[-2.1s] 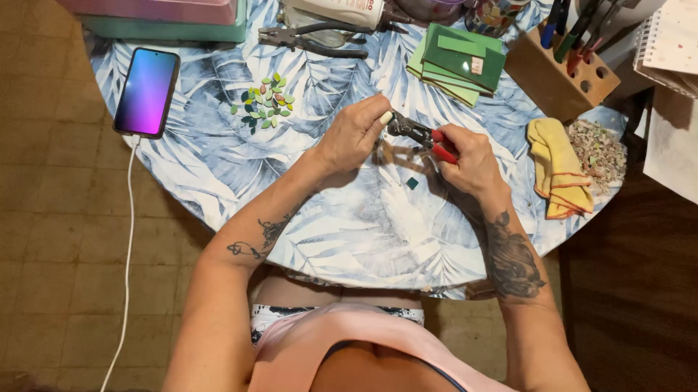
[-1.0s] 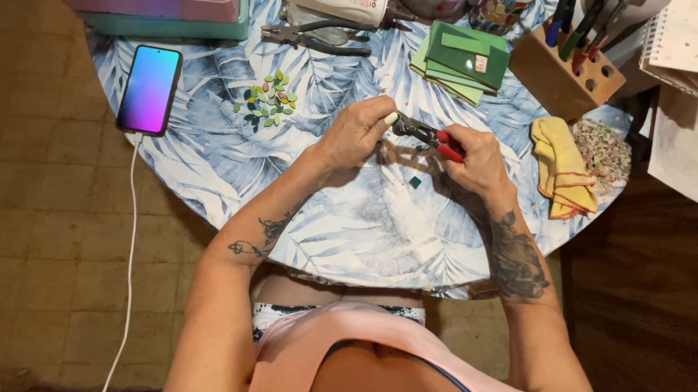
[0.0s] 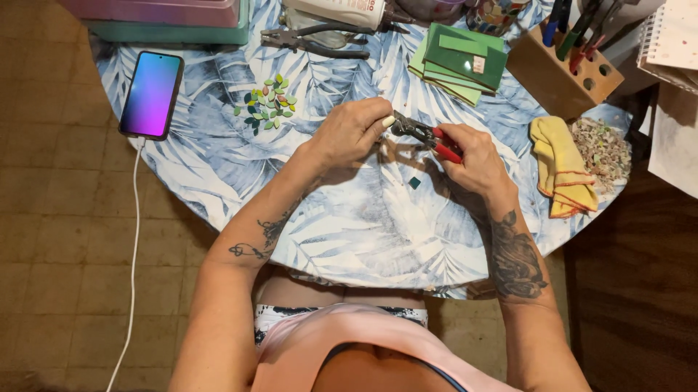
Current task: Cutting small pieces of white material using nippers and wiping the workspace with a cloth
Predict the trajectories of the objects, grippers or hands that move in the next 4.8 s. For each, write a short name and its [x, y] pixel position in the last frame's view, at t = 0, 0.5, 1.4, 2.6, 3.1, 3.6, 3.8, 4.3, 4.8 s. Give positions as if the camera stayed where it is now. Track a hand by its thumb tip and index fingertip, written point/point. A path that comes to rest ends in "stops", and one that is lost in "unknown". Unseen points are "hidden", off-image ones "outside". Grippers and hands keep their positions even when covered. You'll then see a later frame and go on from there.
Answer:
red-handled mosaic nippers: [424, 134] [424, 134] [425, 135] [424, 133] [426, 136] [426, 129] [437, 119] stops
dark green leaf-shaped glass piece: hidden hidden hidden hidden [392, 114] [388, 111] [387, 103] [394, 104] [394, 100]
left hand: [389, 120]/[393, 121] [388, 119]/[391, 124] [386, 122]/[397, 118] [389, 118]/[389, 121] [390, 120]/[395, 122] [385, 110]/[388, 119] [379, 101]/[384, 114] [382, 97]/[392, 114] [378, 93]/[394, 109]
right hand: [440, 159]/[437, 129] [441, 159]/[437, 131] [440, 158]/[436, 130] [439, 158]/[434, 128] [438, 159]/[435, 134] [439, 153]/[436, 134] [447, 147]/[447, 125] stops

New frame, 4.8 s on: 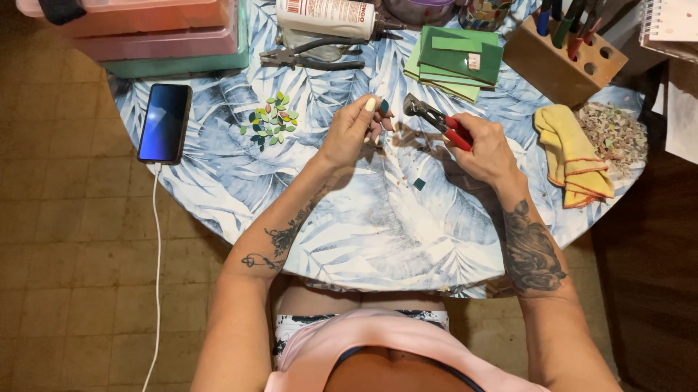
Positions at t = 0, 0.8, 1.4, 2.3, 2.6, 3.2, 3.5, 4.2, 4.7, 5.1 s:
red-handled mosaic nippers: [436, 120] [436, 121] [435, 120] [444, 113] [451, 108] [447, 111] [446, 111] [442, 115] [429, 124] [429, 124]
dark green leaf-shaped glass piece: [384, 107] [384, 106] [382, 107] hidden hidden [246, 118] stops
dark green square glass piece: [419, 184] [419, 184] [419, 184] [419, 184] [419, 184] hidden hidden hidden [391, 116] [389, 111]
left hand: [371, 101]/[389, 114] [370, 101]/[389, 113] [369, 100]/[389, 115] [312, 99]/[295, 91] [413, 190]/[414, 174] [425, 184]/[419, 177] [407, 148]/[418, 136] [392, 127]/[394, 115] [381, 115]/[385, 101] [380, 111]/[383, 100]

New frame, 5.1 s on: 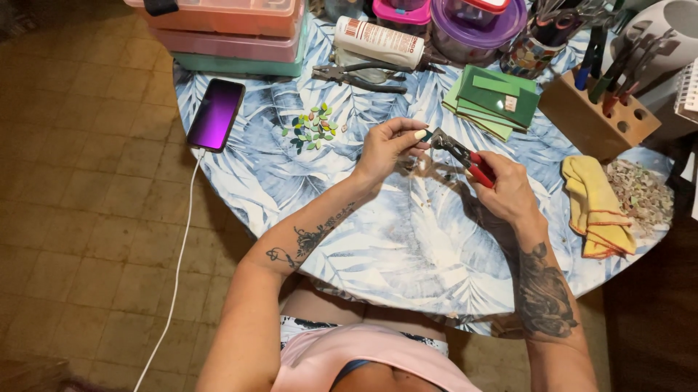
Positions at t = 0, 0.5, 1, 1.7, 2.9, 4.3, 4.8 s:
left hand: [419, 135]/[423, 125] [415, 130]/[417, 121] [414, 129]/[416, 122] [415, 128]/[418, 119] [427, 136]/[428, 125] [427, 136]/[430, 128] [422, 141]/[422, 148]

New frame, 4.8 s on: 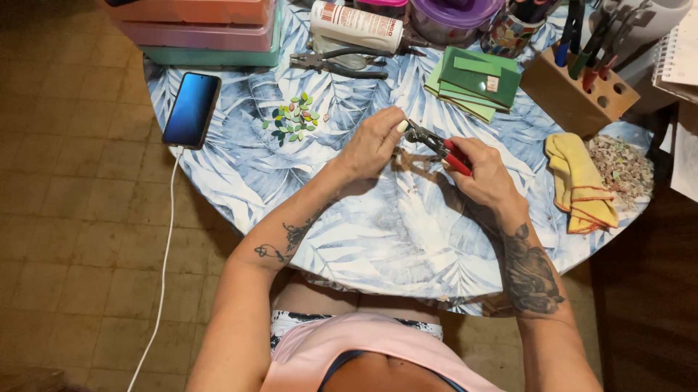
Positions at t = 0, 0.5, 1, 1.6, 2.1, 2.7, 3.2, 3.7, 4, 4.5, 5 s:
right hand: [451, 170]/[448, 142] [452, 173]/[448, 146] [451, 169]/[447, 145] [448, 175]/[444, 144] [449, 174]/[445, 147] [452, 174]/[447, 155] [448, 175]/[444, 147] [453, 171]/[450, 145] [453, 171]/[451, 145] [456, 170]/[455, 154] [454, 172]/[450, 145]

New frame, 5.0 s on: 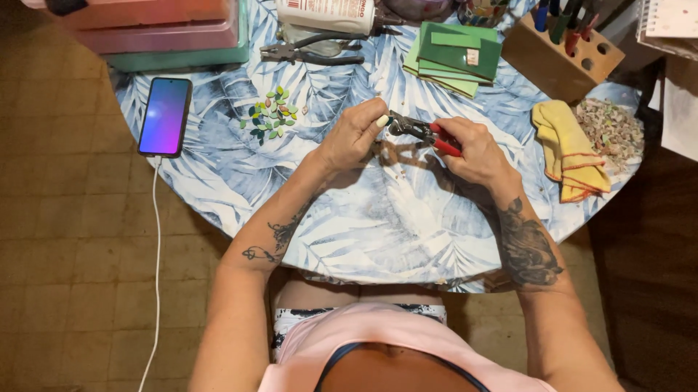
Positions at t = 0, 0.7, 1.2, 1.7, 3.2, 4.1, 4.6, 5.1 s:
red-handled mosaic nippers: [422, 132] [421, 135] [423, 127] [442, 125] [417, 136] stops
right hand: [440, 152]/[434, 125] [436, 154]/[431, 126] [442, 152]/[434, 130] [425, 155]/[415, 139] [436, 162]/[427, 130] stops

